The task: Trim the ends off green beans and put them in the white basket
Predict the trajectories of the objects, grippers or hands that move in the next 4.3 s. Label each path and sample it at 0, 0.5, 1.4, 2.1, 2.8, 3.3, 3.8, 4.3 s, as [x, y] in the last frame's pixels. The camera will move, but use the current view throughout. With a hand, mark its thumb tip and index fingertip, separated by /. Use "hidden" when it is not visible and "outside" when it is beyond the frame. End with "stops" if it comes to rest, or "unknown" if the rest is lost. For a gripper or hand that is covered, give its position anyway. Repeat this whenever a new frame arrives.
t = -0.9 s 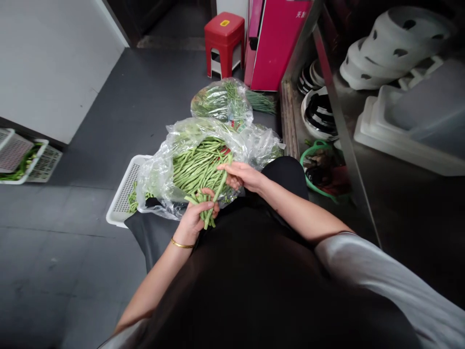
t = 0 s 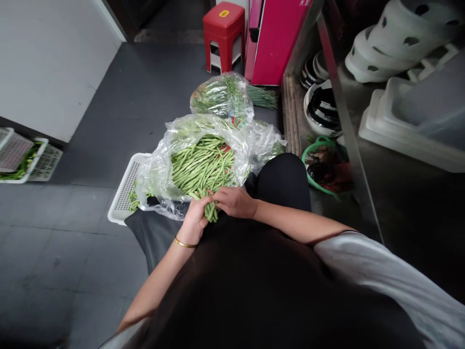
bunch of green beans: [209, 207] [206, 203] [210, 212] [177, 211] [208, 200] [210, 200] [212, 212] [209, 209]
left hand: [215, 196]/[210, 193] [217, 197]/[209, 191] [223, 217]/[218, 207] [190, 203]/[184, 195] [213, 189]/[205, 188] [222, 199]/[214, 190] [222, 204]/[214, 195] [216, 203]/[213, 193]
right hand: [213, 202]/[218, 203] [214, 208]/[222, 209] [226, 209]/[224, 212] [209, 178]/[207, 177] [223, 203]/[230, 208] [228, 220]/[236, 222] [223, 185]/[228, 187] [220, 229]/[227, 226]

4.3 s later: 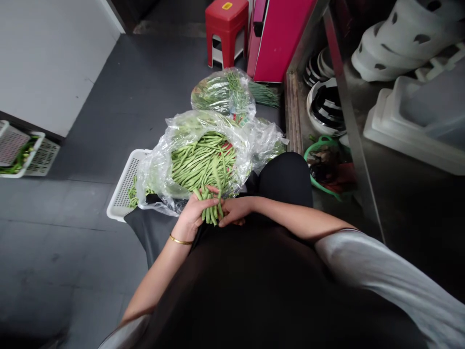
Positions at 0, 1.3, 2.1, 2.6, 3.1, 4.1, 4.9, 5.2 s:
bunch of green beans: [211, 207] [216, 209] [83, 199] hidden hidden hidden hidden hidden
bunch of green beans: hidden hidden hidden hidden [218, 185] [218, 191] [218, 196] [215, 205]
left hand: [219, 201]/[215, 191] [229, 206]/[220, 198] [98, 186]/[86, 183] unknown
right hand: [222, 227]/[228, 224] [228, 198]/[229, 196] [231, 187]/[233, 187] [220, 174]/[219, 174] [230, 197]/[232, 198] [221, 164]/[221, 165] [221, 193]/[220, 192] [216, 207]/[218, 205]

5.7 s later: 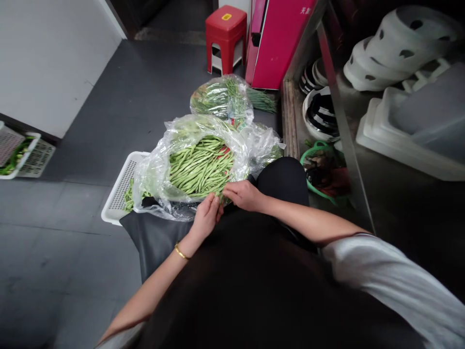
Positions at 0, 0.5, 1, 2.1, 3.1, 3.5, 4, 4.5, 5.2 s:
bunch of green beans: [219, 200] [196, 201] [197, 213] [197, 202] [212, 207] [215, 200] [202, 205] [172, 209] [205, 198]
left hand: [222, 197]/[222, 207] [207, 200]/[203, 198] [209, 199]/[214, 202] [204, 190]/[208, 189] [224, 213]/[221, 210] [224, 200]/[218, 201] [214, 208]/[213, 201] [188, 205]/[182, 193] [215, 186]/[216, 187]
right hand: [222, 194]/[226, 201] [222, 183]/[222, 184] [215, 171]/[214, 169] [230, 177]/[229, 184] [224, 210]/[224, 211] [221, 191]/[222, 195] [226, 208]/[233, 212] [191, 190]/[192, 188] [228, 193]/[228, 199]

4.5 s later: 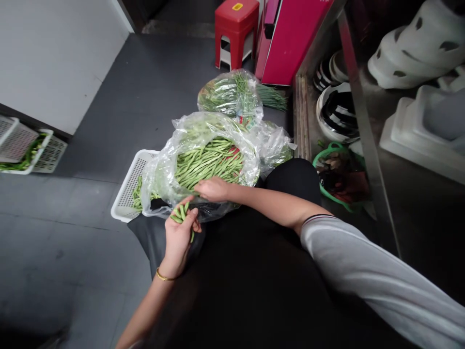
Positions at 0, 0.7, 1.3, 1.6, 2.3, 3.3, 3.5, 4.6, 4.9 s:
bunch of green beans: [182, 214] [216, 203] [218, 209] [217, 211] [207, 207] [208, 205] [214, 210] [195, 213] [213, 207]
left hand: [199, 210]/[192, 197] [227, 191]/[227, 191] [222, 192]/[225, 198] [224, 199]/[227, 202] [209, 188]/[211, 197] [222, 202]/[220, 200] [230, 209]/[222, 210] [201, 200]/[201, 198] [220, 193]/[217, 195]
right hand: [200, 192]/[201, 190] [240, 198]/[240, 204] [245, 198]/[251, 211] [243, 191]/[246, 206] [223, 200]/[225, 202] [234, 251]/[245, 246] [227, 234]/[237, 230] [219, 195]/[225, 194] [226, 214]/[233, 214]

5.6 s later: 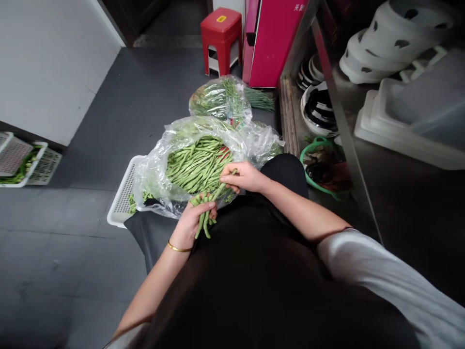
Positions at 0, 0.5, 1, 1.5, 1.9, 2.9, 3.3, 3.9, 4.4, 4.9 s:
bunch of green beans: [204, 210] [207, 210] [211, 211] [195, 207] [205, 201] [201, 204] [213, 211] [195, 208] [194, 204] [203, 205]
left hand: [216, 201]/[214, 203] [218, 202]/[216, 201] [227, 214]/[223, 209] [202, 199]/[203, 197] [208, 188]/[206, 189] [209, 194]/[205, 195] [224, 213]/[220, 204] [206, 205]/[200, 199] [205, 193]/[202, 190] [209, 192]/[207, 193]
right hand: [218, 183]/[224, 186] [217, 204]/[220, 198] [220, 206]/[227, 213] [207, 185]/[204, 179] [219, 198]/[218, 200] [213, 215]/[212, 215] [228, 211]/[231, 211] [210, 186]/[219, 191] [211, 201]/[216, 203] [222, 204]/[227, 212]

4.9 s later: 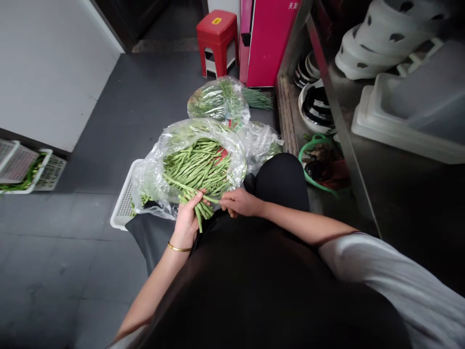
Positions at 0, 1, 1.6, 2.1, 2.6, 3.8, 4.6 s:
bunch of green beans: [199, 207] [200, 210] [202, 209] [199, 210] [203, 212] [159, 243] [152, 249]
left hand: [205, 194]/[204, 195] [208, 198]/[207, 198] [213, 214]/[208, 208] [211, 204]/[205, 197] [219, 209]/[209, 201] [158, 237]/[163, 232] [163, 236]/[154, 236]
right hand: [219, 205]/[224, 212] [210, 198]/[213, 204] [226, 232]/[236, 234] [213, 202]/[216, 198] [213, 203]/[218, 207] [197, 235]/[196, 233] [169, 248]/[179, 246]

